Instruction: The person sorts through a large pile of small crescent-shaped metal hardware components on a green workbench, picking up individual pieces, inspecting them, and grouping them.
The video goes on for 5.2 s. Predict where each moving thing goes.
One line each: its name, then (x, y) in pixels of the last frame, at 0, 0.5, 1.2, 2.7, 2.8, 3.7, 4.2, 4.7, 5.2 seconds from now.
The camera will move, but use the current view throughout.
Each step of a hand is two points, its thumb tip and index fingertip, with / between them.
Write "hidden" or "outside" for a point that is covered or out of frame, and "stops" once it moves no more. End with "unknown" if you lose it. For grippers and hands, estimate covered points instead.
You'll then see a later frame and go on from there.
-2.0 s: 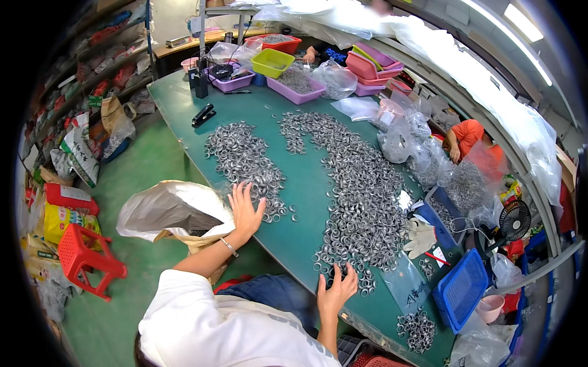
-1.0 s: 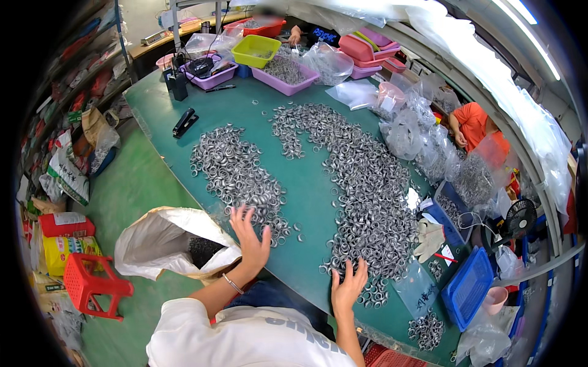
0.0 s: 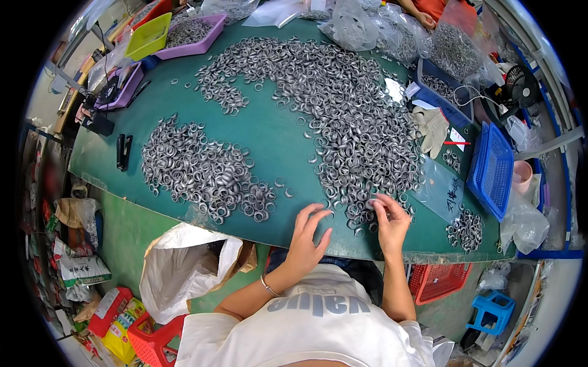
left hand: (330, 230)/(329, 211) (331, 225)/(339, 222) (334, 225)/(343, 220) (338, 230)/(348, 226) (338, 230)/(347, 224) (345, 226)/(350, 219) (342, 226)/(349, 233) (347, 223)/(353, 224) (344, 224)/(351, 219)
right hand: (375, 203)/(376, 195) (373, 211)/(372, 209) (359, 208)/(363, 206) (360, 216)/(365, 209) (360, 214)/(364, 209) (359, 227)/(359, 227) (377, 212)/(379, 206) (356, 236)/(357, 231) (369, 218)/(369, 217)

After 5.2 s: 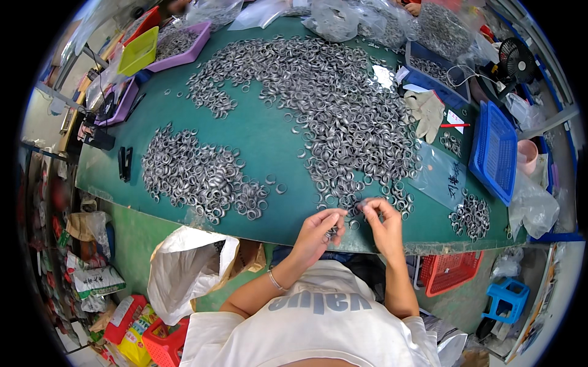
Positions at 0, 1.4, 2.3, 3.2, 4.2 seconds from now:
handful of metal rings: (332, 232) (325, 227) (326, 225) (331, 225) (320, 225)
left hand: (337, 217)/(345, 211) (332, 211)/(340, 208) (329, 209)/(339, 205) (328, 209)/(342, 201) (322, 212)/(331, 212)
right hand: (364, 209)/(363, 209) (352, 196)/(351, 191) (356, 180)/(357, 173) (354, 210)/(354, 206) (362, 171)/(365, 159)

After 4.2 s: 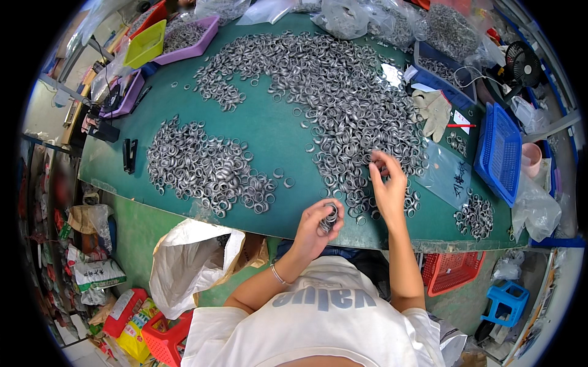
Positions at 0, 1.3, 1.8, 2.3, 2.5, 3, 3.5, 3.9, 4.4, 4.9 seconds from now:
handful of metal rings: (328, 220) (332, 224) (335, 211) (333, 219) (335, 220) (336, 217) (336, 213) (339, 213) (336, 214) (228, 160)
crescent metal ring: hidden hidden hidden hidden hidden (361, 198) (349, 211) (358, 211) hidden hidden
left hand: (330, 207)/(339, 207) (336, 207)/(341, 204) (339, 205)/(344, 197) (335, 207)/(338, 202) (335, 206)/(339, 202) (340, 207)/(344, 202) (341, 213)/(344, 201) (345, 217)/(349, 202) (343, 215)/(348, 204) (242, 159)/(235, 149)
right hand: (370, 167)/(373, 155) (369, 171)/(366, 173) (351, 212)/(351, 207) (372, 163)/(373, 150) (372, 174)/(373, 168) (363, 202)/(367, 199) (354, 220)/(356, 213) (364, 213)/(359, 213) (349, 224)/(351, 218) (341, 228)/(340, 223)

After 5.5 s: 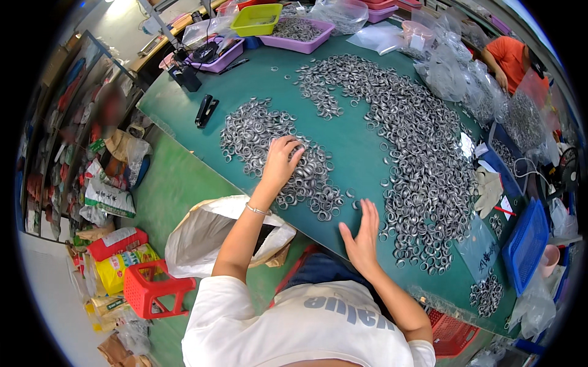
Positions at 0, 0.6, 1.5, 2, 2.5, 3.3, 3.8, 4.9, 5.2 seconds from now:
handful of metal rings: hidden hidden hidden hidden hidden hidden (394, 266) (383, 269) (382, 264)
left hand: (300, 153)/(298, 144) (313, 215)/(294, 194) (311, 197)/(290, 181) (336, 229)/(340, 217) (359, 255)/(367, 250) (392, 270)/(399, 273) (389, 268)/(399, 258) (388, 260)/(398, 262) (386, 259)/(395, 260)
right hand: (341, 226)/(362, 204) (312, 189)/(330, 163) (323, 190)/(339, 161) (382, 222)/(386, 211) (410, 246)/(409, 241) (391, 277)/(397, 269) (393, 274)/(398, 269) (405, 264)/(407, 263) (416, 258)/(420, 255)

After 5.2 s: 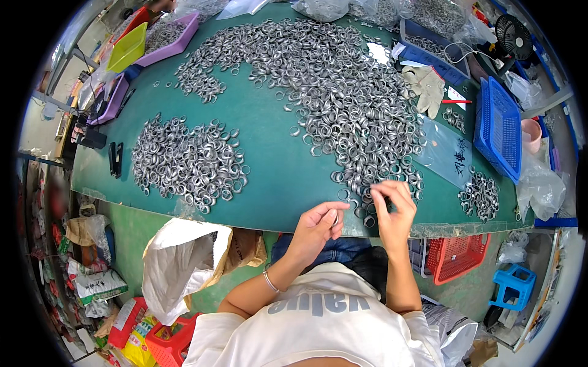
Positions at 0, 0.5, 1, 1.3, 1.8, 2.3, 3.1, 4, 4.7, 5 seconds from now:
handful of metal rings: (334, 220) (334, 216) (335, 228) (331, 226) (329, 230) (330, 229) (329, 223) (323, 226) (318, 219) (319, 222)
left hand: (335, 213)/(348, 208) (339, 220)/(347, 203) (338, 211)/(349, 214) (333, 209)/(347, 212) (338, 213)/(350, 210) (338, 210)/(349, 208) (333, 212)/(343, 213) (330, 206)/(341, 206) (322, 202)/(329, 198) (322, 199)/(329, 196)
right hand: (371, 195)/(373, 190) (366, 203)/(368, 202) (353, 225)/(355, 218) (367, 189)/(370, 185) (359, 193)/(365, 195) (345, 228)/(343, 219) (352, 208)/(354, 203) (351, 184)/(354, 181) (347, 184)/(350, 180) (341, 184)/(345, 179)

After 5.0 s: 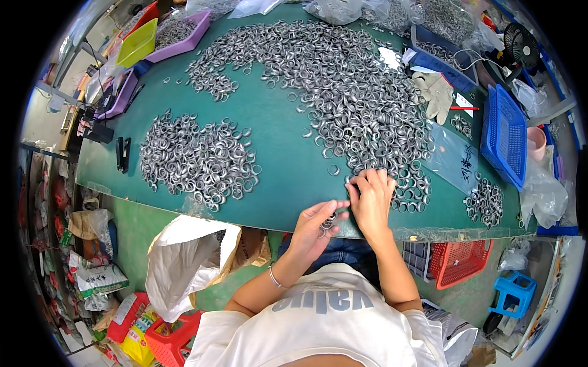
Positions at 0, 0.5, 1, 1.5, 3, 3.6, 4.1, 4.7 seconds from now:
handful of metal rings: (328, 223) (331, 226) (321, 219) (322, 222) (340, 224) (338, 222) (339, 221) (345, 223)
crescent metal ring: (349, 183) (349, 202) hidden hidden hidden hidden hidden hidden
crescent metal ring: (334, 171) (334, 171) (333, 170) (354, 190) hidden hidden hidden hidden
left hand: (332, 201)/(339, 198) (338, 208)/(344, 194) (322, 201)/(335, 200) (323, 206)/(332, 206) (345, 207)/(354, 203) (344, 206)/(354, 200) (345, 207)/(352, 202) (349, 208)/(356, 203)
right hand: (351, 187)/(355, 182) (357, 199)/(348, 208) (342, 183)/(342, 175) (366, 193)/(355, 191) (359, 211)/(363, 201) (386, 191)/(382, 190) (381, 184)/(387, 182) (383, 202)/(373, 201)

